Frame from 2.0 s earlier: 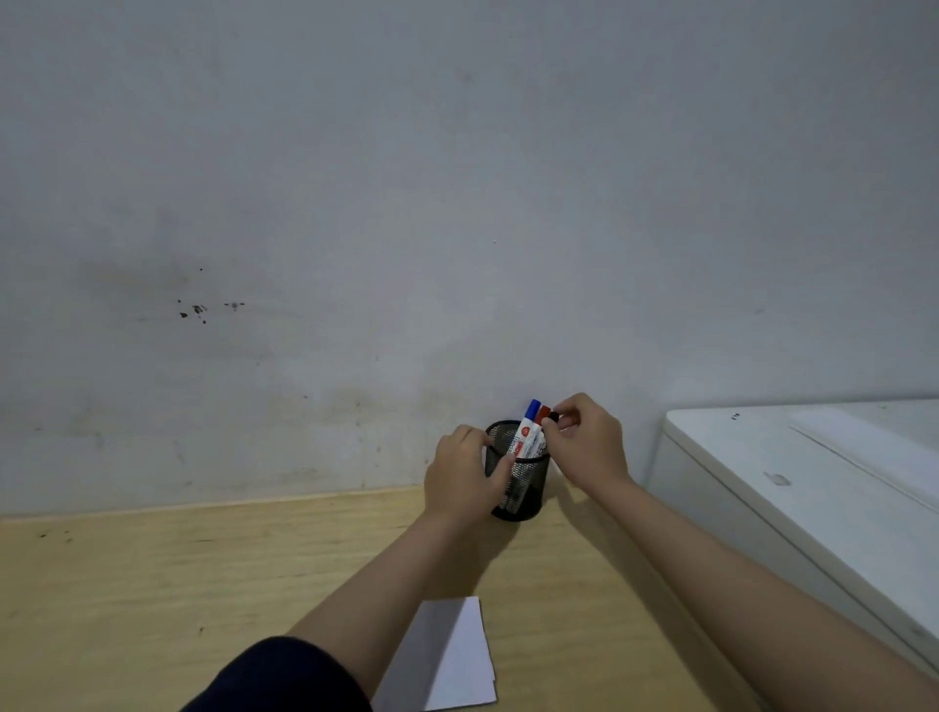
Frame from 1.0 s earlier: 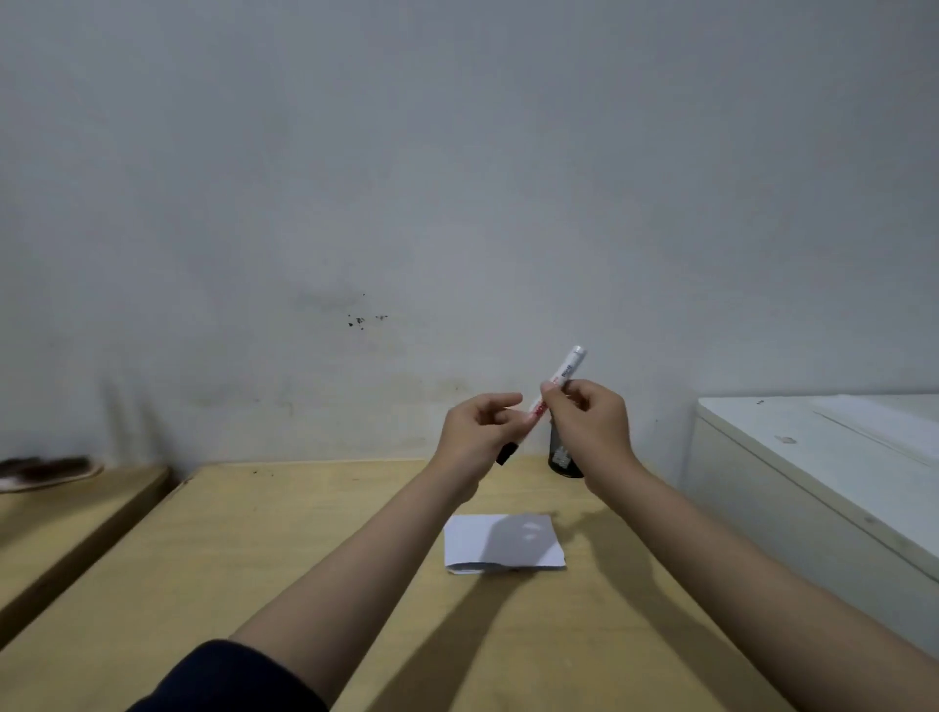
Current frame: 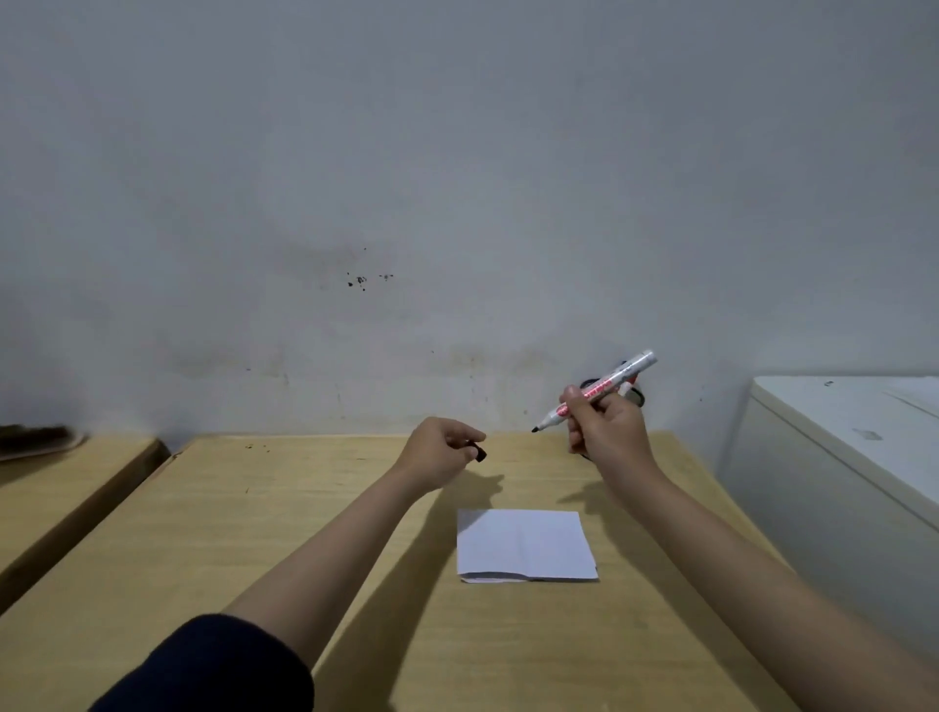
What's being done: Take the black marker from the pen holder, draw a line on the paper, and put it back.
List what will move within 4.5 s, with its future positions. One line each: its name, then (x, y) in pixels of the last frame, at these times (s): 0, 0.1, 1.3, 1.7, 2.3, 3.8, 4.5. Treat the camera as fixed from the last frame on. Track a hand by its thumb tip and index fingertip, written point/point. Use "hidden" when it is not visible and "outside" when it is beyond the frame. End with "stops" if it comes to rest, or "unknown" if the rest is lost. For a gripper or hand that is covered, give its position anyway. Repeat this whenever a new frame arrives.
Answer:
black marker: (594, 391) (588, 403) (506, 490) (503, 492) (534, 479) (606, 485) (566, 486)
black marker cap: (477, 452) (476, 465) (474, 480) (474, 480) (474, 480) (515, 467) (534, 429)
left hand: (472, 449)/(481, 439) (473, 463)/(481, 450) (468, 553)/(463, 551) (470, 553)/(464, 549) (471, 537)/(453, 547) (507, 470)/(513, 457) (532, 425)/(532, 413)
right hand: (568, 387)/(562, 409) (560, 401)/(557, 423) (470, 488)/(489, 510) (467, 491)/(486, 510) (494, 461)/(499, 472) (546, 479)/(538, 462) (557, 464)/(563, 432)

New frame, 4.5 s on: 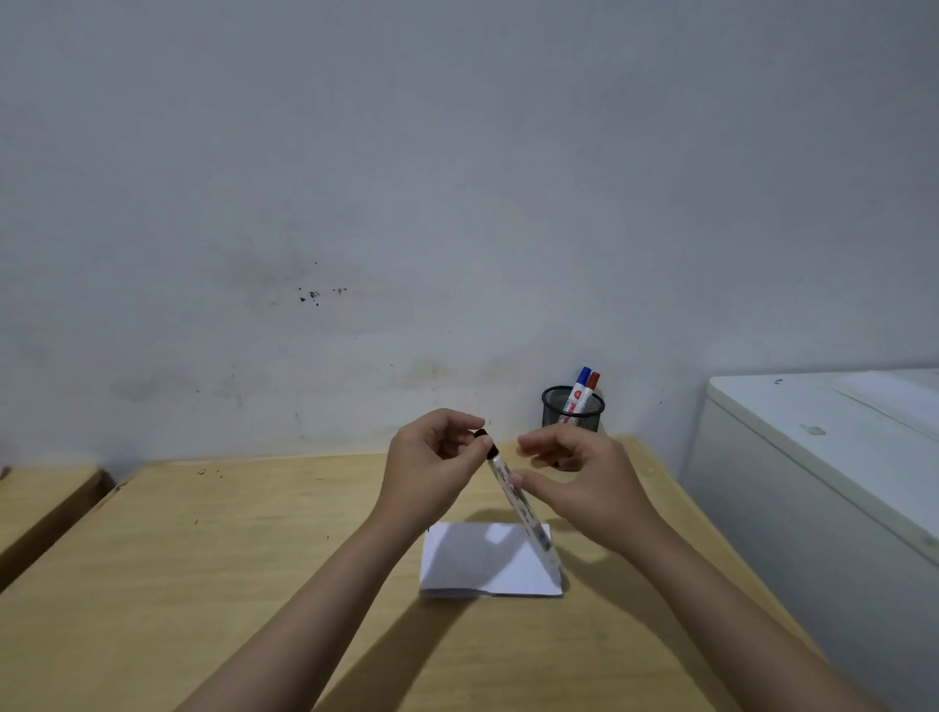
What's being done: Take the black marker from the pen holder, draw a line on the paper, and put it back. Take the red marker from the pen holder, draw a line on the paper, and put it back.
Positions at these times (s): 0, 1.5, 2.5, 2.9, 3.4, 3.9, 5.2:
black marker: (518, 501) (580, 410) stops
red marker: (582, 401) hidden (552, 460) (563, 464) (586, 457) (572, 473) (473, 502)
black marker cap: (486, 443) (594, 377) stops
red marker cap: (593, 380) hidden (500, 511) (494, 512) (437, 498) stops
left hand: (486, 439)/(485, 426) (570, 403)/(552, 397) (526, 514)/(523, 506) (500, 520)/(509, 526) (432, 491)/(444, 482) (437, 510)/(438, 486) (436, 564)/(432, 560)
right hand: (510, 478)/(516, 445) (583, 369)/(586, 371) (552, 440)/(545, 461) (515, 461)/(507, 499) (547, 450)/(540, 472) (529, 471)/(533, 489) (434, 504)/(453, 513)

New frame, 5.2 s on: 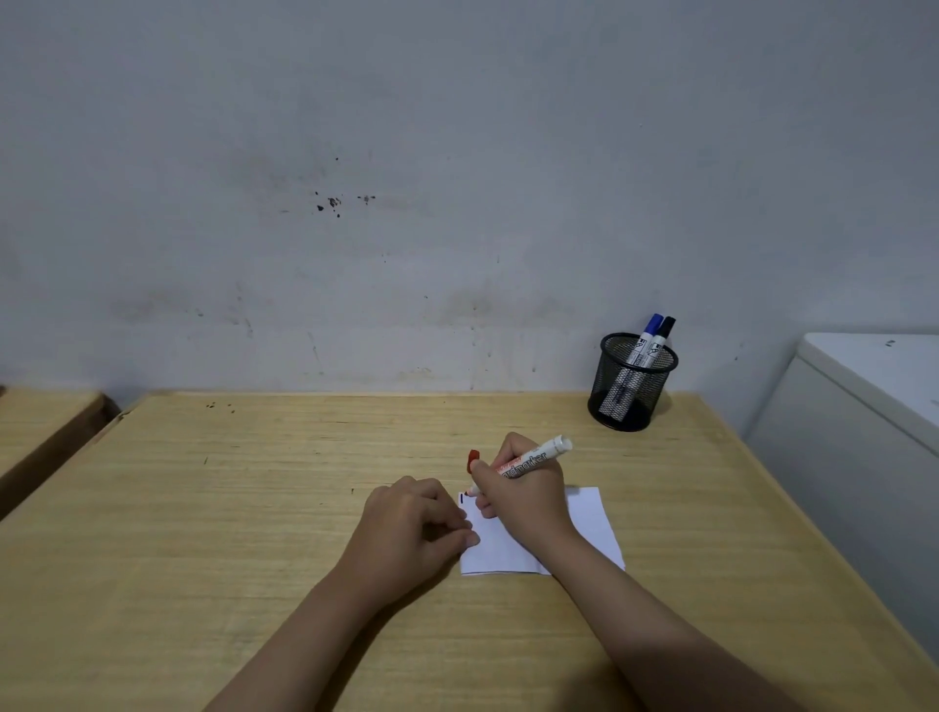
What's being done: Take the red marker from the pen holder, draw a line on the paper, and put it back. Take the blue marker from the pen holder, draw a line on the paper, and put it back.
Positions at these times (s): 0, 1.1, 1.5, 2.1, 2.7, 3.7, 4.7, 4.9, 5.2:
red marker: (521, 464) (633, 466) (672, 483) (647, 429) (704, 364) (654, 367) stops
blue marker: (631, 364) (631, 364) (631, 364) (631, 364) (631, 364) (633, 361) (599, 403) (645, 493) (660, 555)
red marker cap: (472, 460) (514, 442) (549, 441) (550, 410) (716, 301) (671, 326) stops
blue marker cap: (653, 323) (653, 323) (653, 323) (653, 323) (653, 323) (655, 320) (575, 475) (572, 529) (566, 637)
left hand: (479, 535)/(472, 526) (505, 440)/(512, 434) (540, 442)/(551, 432) (545, 408)/(557, 397) (632, 342)/(624, 335) (636, 350)/(617, 345) (599, 429)/(603, 410) (613, 565)/(623, 535) (568, 651)/(563, 646)
right hand: (475, 463)/(498, 476) (585, 448)/(585, 445) (625, 464)/(604, 453) (597, 470)/(575, 453) (698, 345)/(734, 291) (648, 320)/(662, 310) (665, 456)/(686, 403) (620, 497)/(611, 503) (659, 538)/(630, 557)

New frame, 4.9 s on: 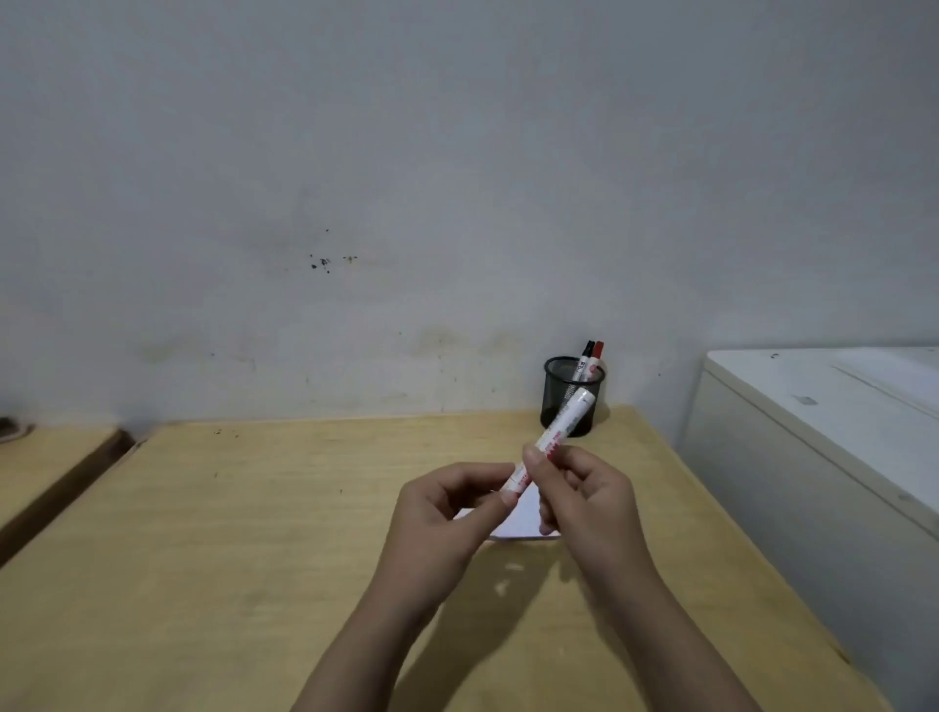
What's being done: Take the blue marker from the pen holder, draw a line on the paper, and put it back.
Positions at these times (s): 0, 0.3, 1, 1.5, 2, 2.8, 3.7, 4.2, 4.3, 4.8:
blue marker: (543, 449) (549, 490) (580, 489) (569, 458) (547, 438) (481, 455) (495, 452) (536, 433) (553, 434) (571, 456)
blue marker cap: (495, 477) (485, 539) (464, 520) (427, 454) (433, 452) (433, 452) (433, 452) (432, 449) (445, 433) (492, 435)
left hand: (518, 493)/(524, 473) (488, 549)/(481, 540) (455, 522)/(464, 511) (421, 457)/(432, 448) (430, 478)/(430, 462) (445, 510)/(438, 508) (442, 508)/(432, 513) (446, 450)/(445, 446) (454, 440)/(456, 433) (496, 439)/(496, 425)
right hand: (525, 451)/(523, 460) (549, 475)/(532, 491) (543, 480)/(528, 490) (535, 458)/(530, 475) (496, 427)/(508, 439) (449, 454)/(464, 471) (461, 442)/(472, 462) (499, 424)/(501, 422) (513, 424)/(516, 428) (517, 442)/(524, 442)

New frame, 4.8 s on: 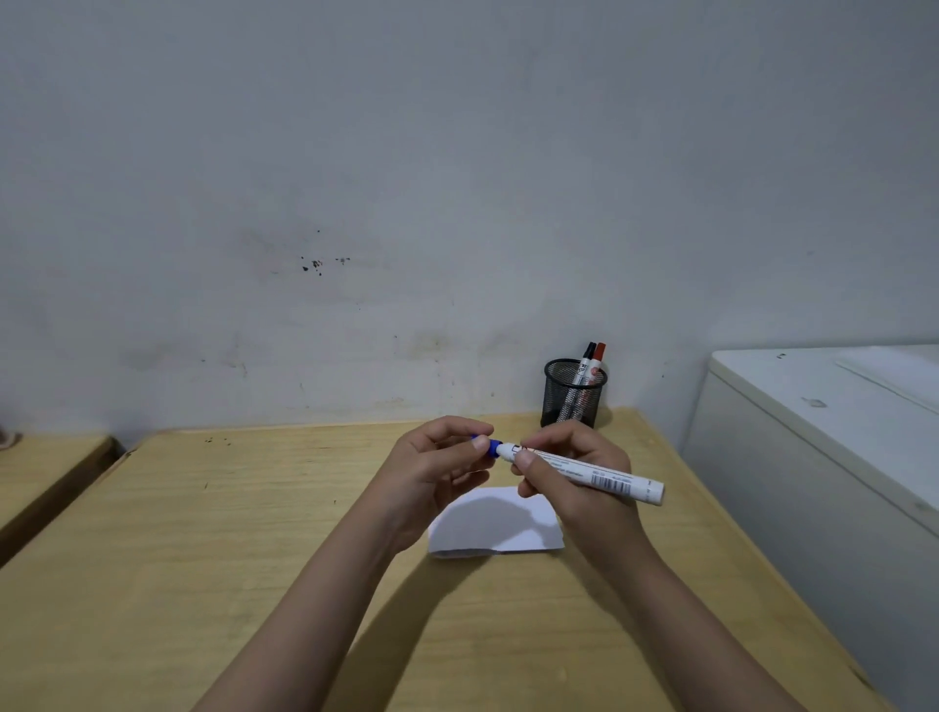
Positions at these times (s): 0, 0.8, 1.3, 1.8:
blue marker: (572, 470) (526, 416) (562, 408) (608, 336)
blue marker cap: (489, 446) (466, 402) (539, 366) (630, 293)
left hand: (493, 451)/(493, 436) (481, 403)/(475, 382) (552, 364)/(534, 346) (575, 366)/(553, 353)
right hand: (515, 454)/(523, 454) (500, 459)/(511, 463) (558, 406)/(559, 369) (617, 321)/(632, 286)

